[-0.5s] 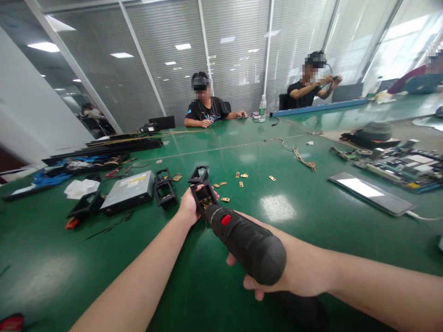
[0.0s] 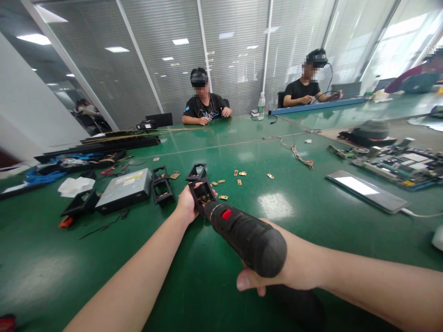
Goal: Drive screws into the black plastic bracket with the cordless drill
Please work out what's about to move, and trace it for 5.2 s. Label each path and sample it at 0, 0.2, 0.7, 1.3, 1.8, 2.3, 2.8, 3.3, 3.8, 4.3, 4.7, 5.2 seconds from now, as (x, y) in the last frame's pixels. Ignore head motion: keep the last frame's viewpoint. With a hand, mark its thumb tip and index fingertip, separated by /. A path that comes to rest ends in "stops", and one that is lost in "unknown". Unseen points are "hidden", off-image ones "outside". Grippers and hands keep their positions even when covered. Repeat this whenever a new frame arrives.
right hand: (244, 307)/(226, 247) (243, 293)/(235, 253) (242, 293)/(237, 255) (240, 299)/(231, 251) (241, 300)/(231, 254) (240, 298)/(231, 251) (241, 301)/(233, 255) (242, 300)/(231, 251) (243, 309)/(225, 250) (243, 308)/(228, 254) (242, 306)/(230, 254) (240, 305)/(230, 255)

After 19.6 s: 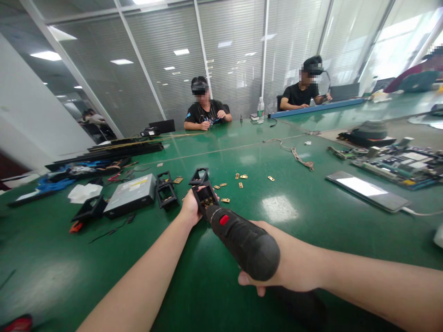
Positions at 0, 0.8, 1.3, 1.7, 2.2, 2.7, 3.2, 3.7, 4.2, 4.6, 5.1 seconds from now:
right hand: (241, 301)/(228, 249) (240, 304)/(230, 250) (240, 304)/(230, 250) (240, 303)/(230, 249) (240, 304)/(229, 249) (241, 304)/(229, 248) (241, 296)/(232, 252) (240, 294)/(232, 250) (241, 302)/(229, 250) (241, 302)/(229, 248) (241, 297)/(242, 268)

